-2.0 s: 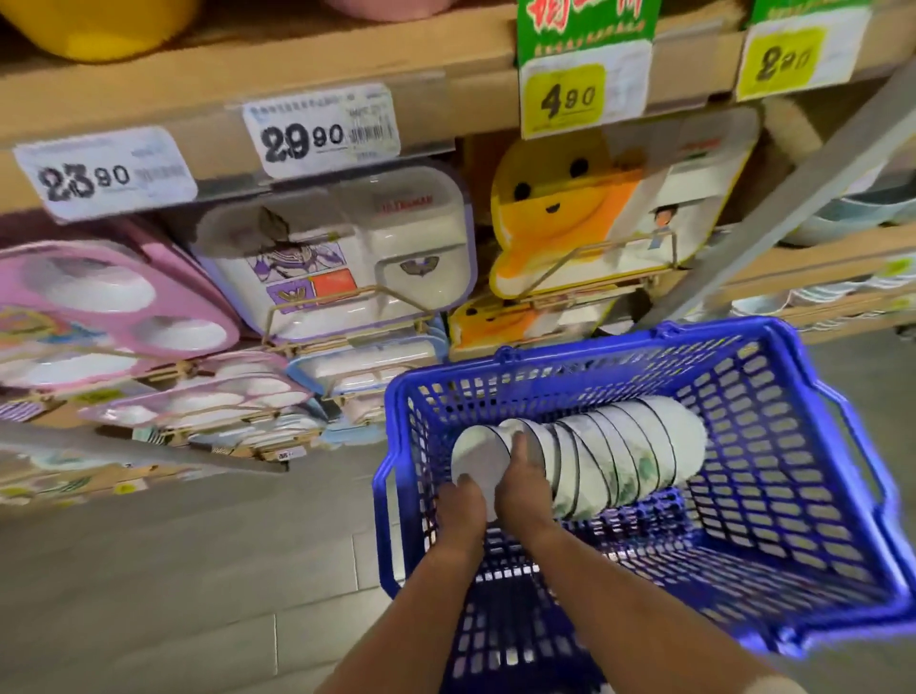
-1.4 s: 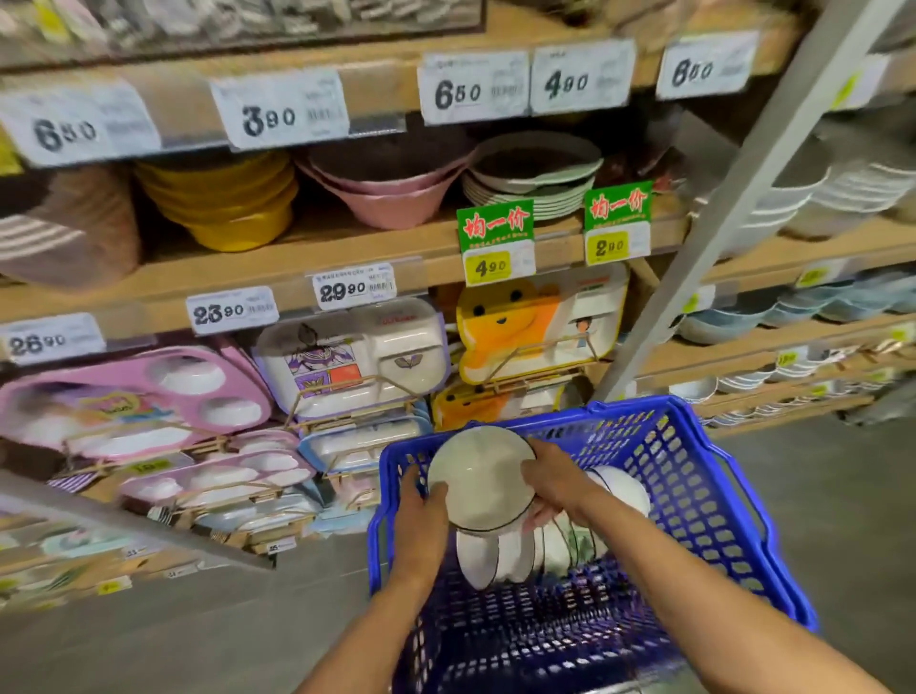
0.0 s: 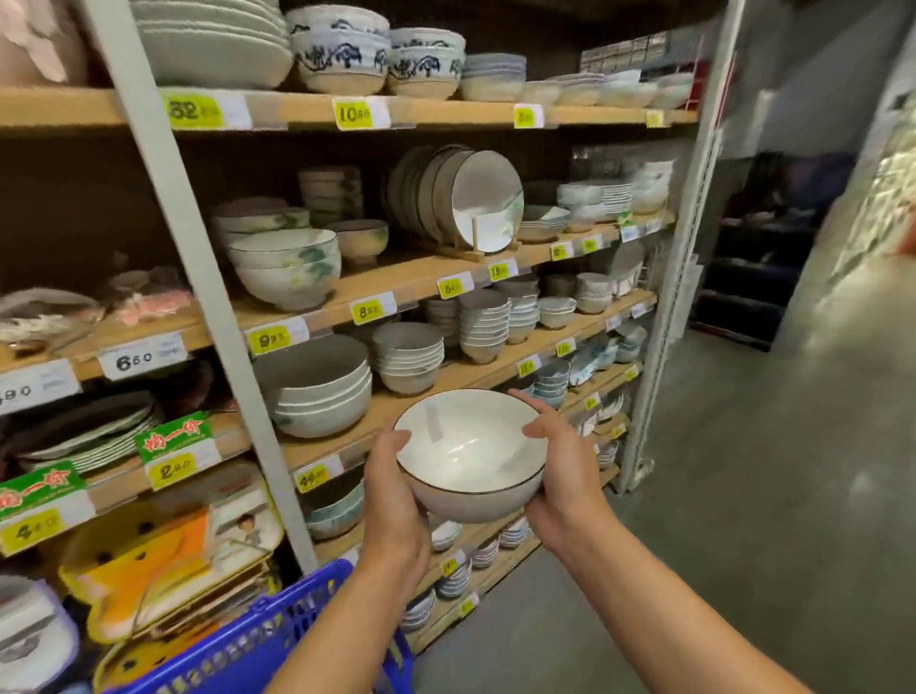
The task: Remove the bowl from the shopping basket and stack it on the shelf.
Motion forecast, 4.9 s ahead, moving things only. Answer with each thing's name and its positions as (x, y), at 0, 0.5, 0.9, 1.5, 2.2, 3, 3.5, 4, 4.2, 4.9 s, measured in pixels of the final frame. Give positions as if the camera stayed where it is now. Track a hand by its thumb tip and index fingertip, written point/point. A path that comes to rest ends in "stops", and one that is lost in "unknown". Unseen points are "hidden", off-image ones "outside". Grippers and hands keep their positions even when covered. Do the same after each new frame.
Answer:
white bowl with green lotus pattern: (471, 455) (533, 354) (499, 286) (430, 245) (405, 244) (404, 241) (411, 250) (410, 242) (414, 251) (400, 211)
left hand: (406, 432)/(428, 414) (487, 331)/(508, 318) (459, 270)/(470, 262) (406, 226)/(407, 222) (415, 229)/(374, 226) (379, 223)/(383, 221) (391, 227)/(408, 224) (399, 217)/(378, 222) (388, 223)/(405, 220) (368, 195)/(362, 201)
right hand: (521, 434)/(504, 397) (576, 337)/(557, 310) (530, 267)/(512, 251) (452, 225)/(434, 214) (421, 229)/(410, 224) (433, 214)/(420, 215) (434, 231)/(404, 229) (432, 231)/(413, 223) (432, 230)/(397, 234) (423, 185)/(410, 191)

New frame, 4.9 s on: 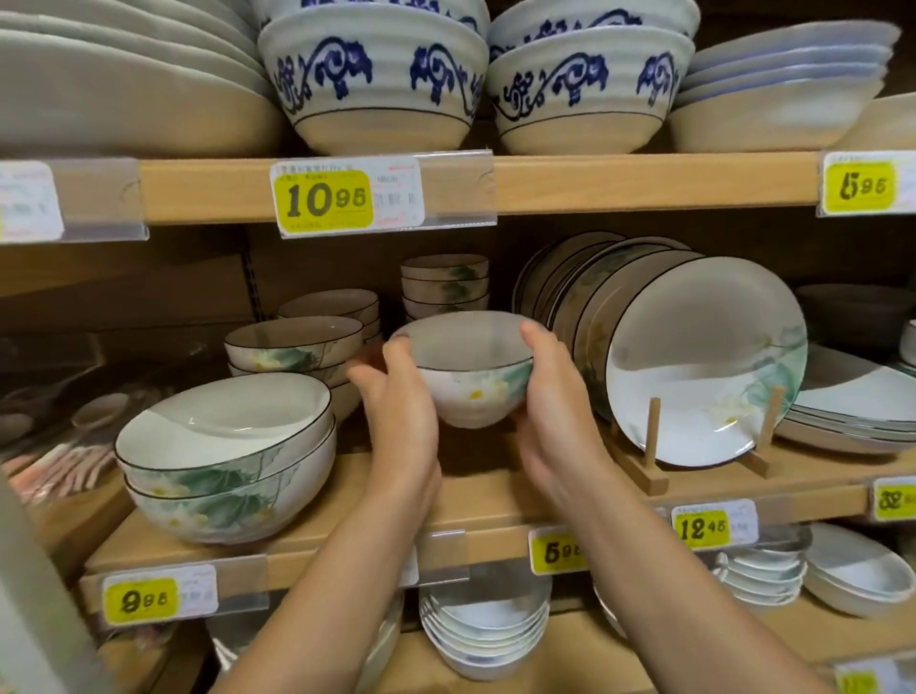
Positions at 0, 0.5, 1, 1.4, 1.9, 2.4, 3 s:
white bowl with green lotus pattern: (469, 368) (452, 318) (446, 343) (447, 349) (445, 347) (462, 350) (462, 350)
left hand: (398, 341)/(394, 346) (391, 277)/(394, 278) (385, 311)/(390, 309) (384, 327)/(392, 328) (385, 321)/(395, 326) (410, 331)/(434, 330) outside
right hand: (518, 330)/(503, 330) (502, 280)/(489, 279) (487, 307)/(482, 310) (478, 320)/(488, 319) (477, 322)/(487, 322) (511, 342)/(493, 363) outside

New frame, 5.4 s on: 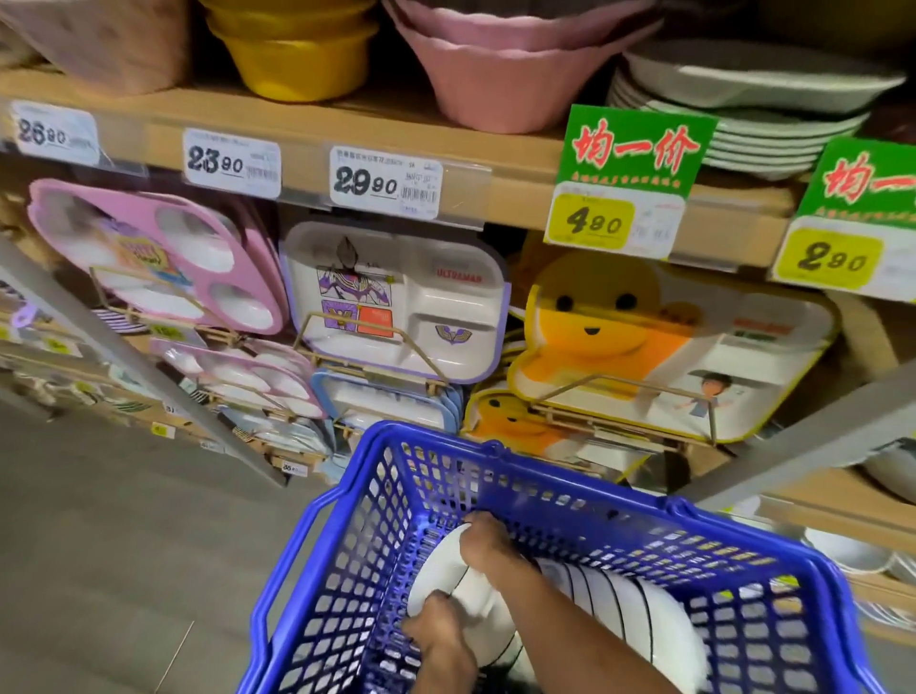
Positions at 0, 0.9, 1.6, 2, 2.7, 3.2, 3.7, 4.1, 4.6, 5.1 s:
white bowl with green lotus pattern: (458, 575) (457, 464) hidden hidden hidden hidden hidden outside outside hidden
left hand: (450, 605)/(444, 611) (367, 471)/(388, 382) unknown
right hand: (475, 533)/(469, 522) (547, 438)/(521, 371) unknown

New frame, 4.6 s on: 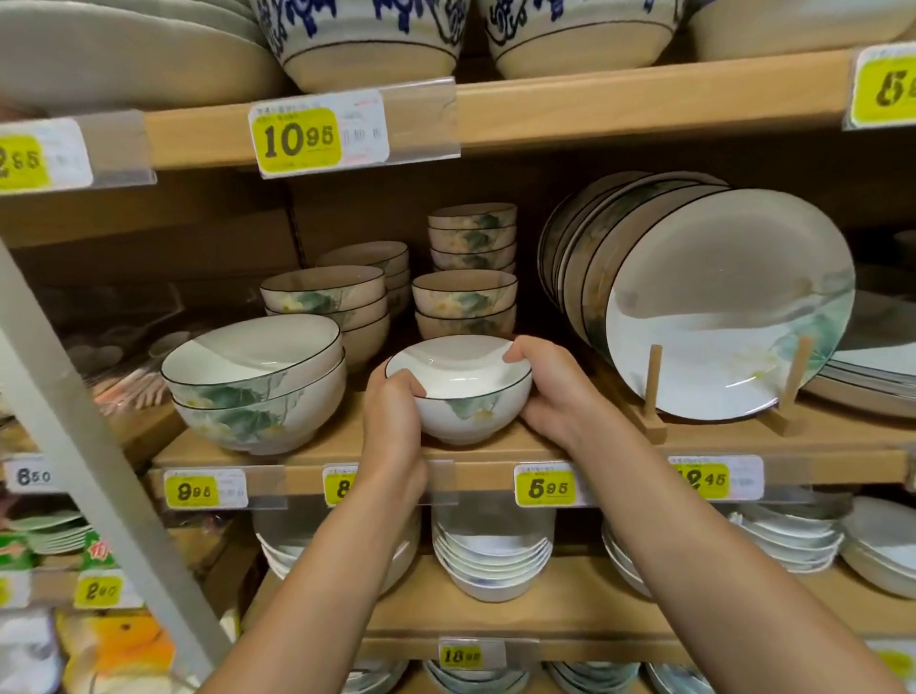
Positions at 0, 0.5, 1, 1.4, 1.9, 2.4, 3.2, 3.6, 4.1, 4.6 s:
white bowl with green lotus pattern: (461, 388) (470, 385) (466, 388) (465, 384) (463, 282) (464, 261) (464, 274) (460, 269) (486, 271) hidden
left hand: (419, 395)/(419, 356) (453, 380)/(413, 365) (411, 365)/(425, 361) (400, 357)/(406, 350) (394, 238)/(424, 241) (415, 225)/(426, 229) (416, 244)/(430, 248) (406, 230)/(416, 237) (323, 378)/(362, 357) outside
right hand: (507, 367)/(490, 356) (508, 346)/(498, 339) (511, 366)/(496, 353) (528, 343)/(510, 339) (519, 227)/(497, 238) (506, 211)/(503, 218) (501, 227)/(509, 238) (506, 210)/(531, 208) (452, 319)/(427, 315) outside

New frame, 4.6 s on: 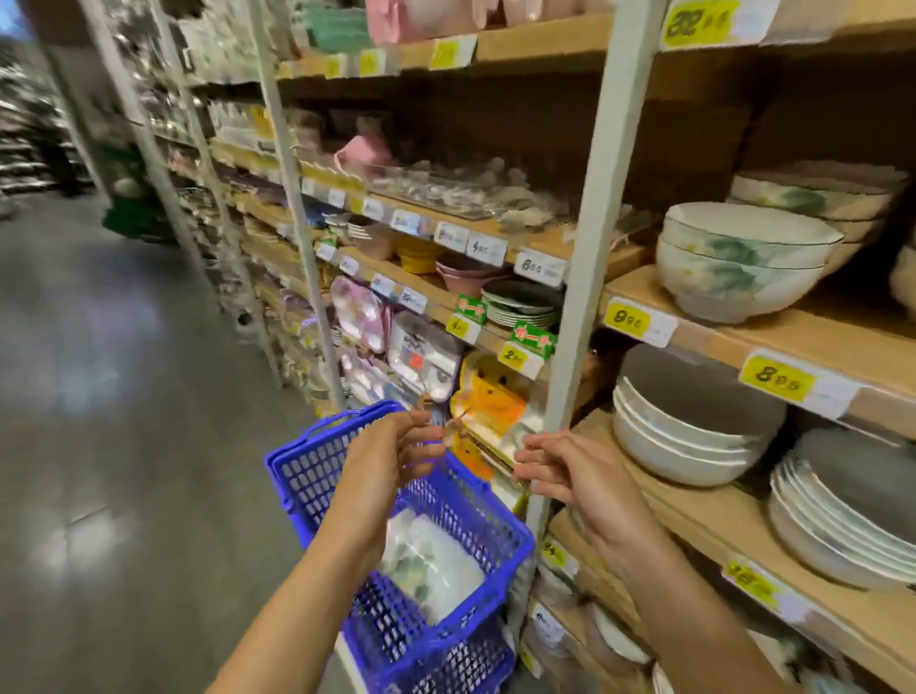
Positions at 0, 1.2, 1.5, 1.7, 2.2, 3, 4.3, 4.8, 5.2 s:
white bowl with green lotus pattern: hidden (360, 492) (372, 511) (378, 524) (381, 525) (359, 453) (508, 400) (853, 495) outside
left hand: (407, 422)/(435, 421) (341, 472)/(358, 473) (363, 512)/(375, 525) (368, 527)/(379, 542) (364, 534)/(354, 532) (338, 455)/(339, 448) (476, 370)/(519, 338) (757, 420)/(801, 398) (884, 326)/outside
right hand: (540, 443)/(521, 448) (398, 474)/(390, 478) (405, 484)/(402, 496) (399, 499)/(395, 504) (402, 508)/(407, 513) (390, 449)/(386, 446) (593, 423)/(607, 367) outside outside

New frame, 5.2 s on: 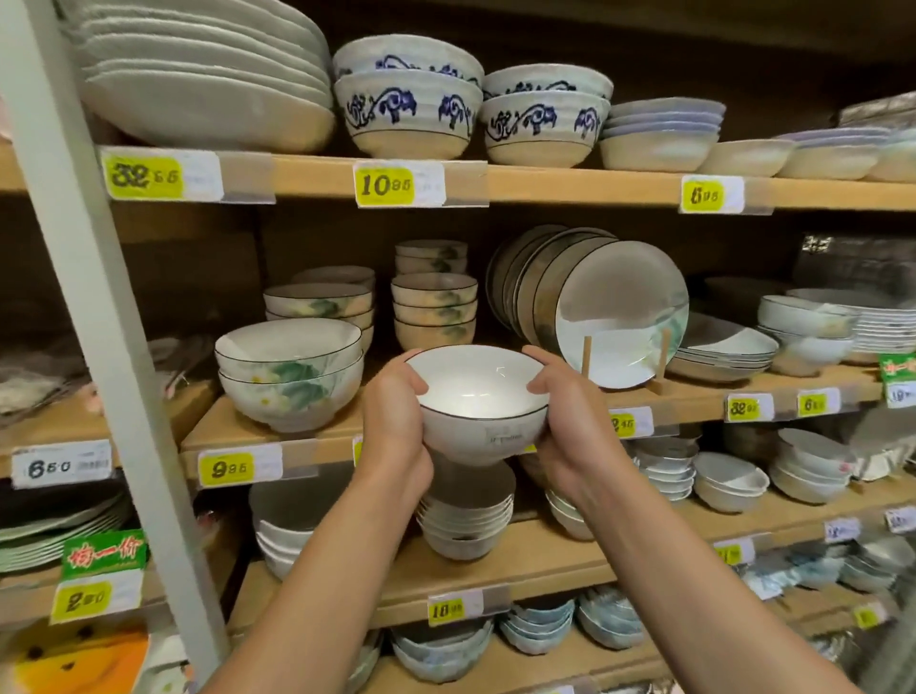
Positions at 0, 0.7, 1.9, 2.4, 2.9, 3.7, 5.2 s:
white bowl with green lotus pattern: (478, 402) (463, 371) (462, 370) (455, 369) (455, 368) (449, 255) (444, 269)
left hand: (423, 391)/(438, 350) (422, 365)/(431, 339) (432, 365)/(443, 351) (420, 371)/(424, 352) (421, 354)/(415, 343) (396, 219)/(397, 224) (391, 238)/(409, 247)
right hand: (530, 391)/(518, 347) (501, 362)/(488, 335) (496, 358)/(469, 340) (490, 349)/(476, 343) (493, 344)/(482, 337) (493, 210)/(484, 215) (503, 217)/(492, 219)

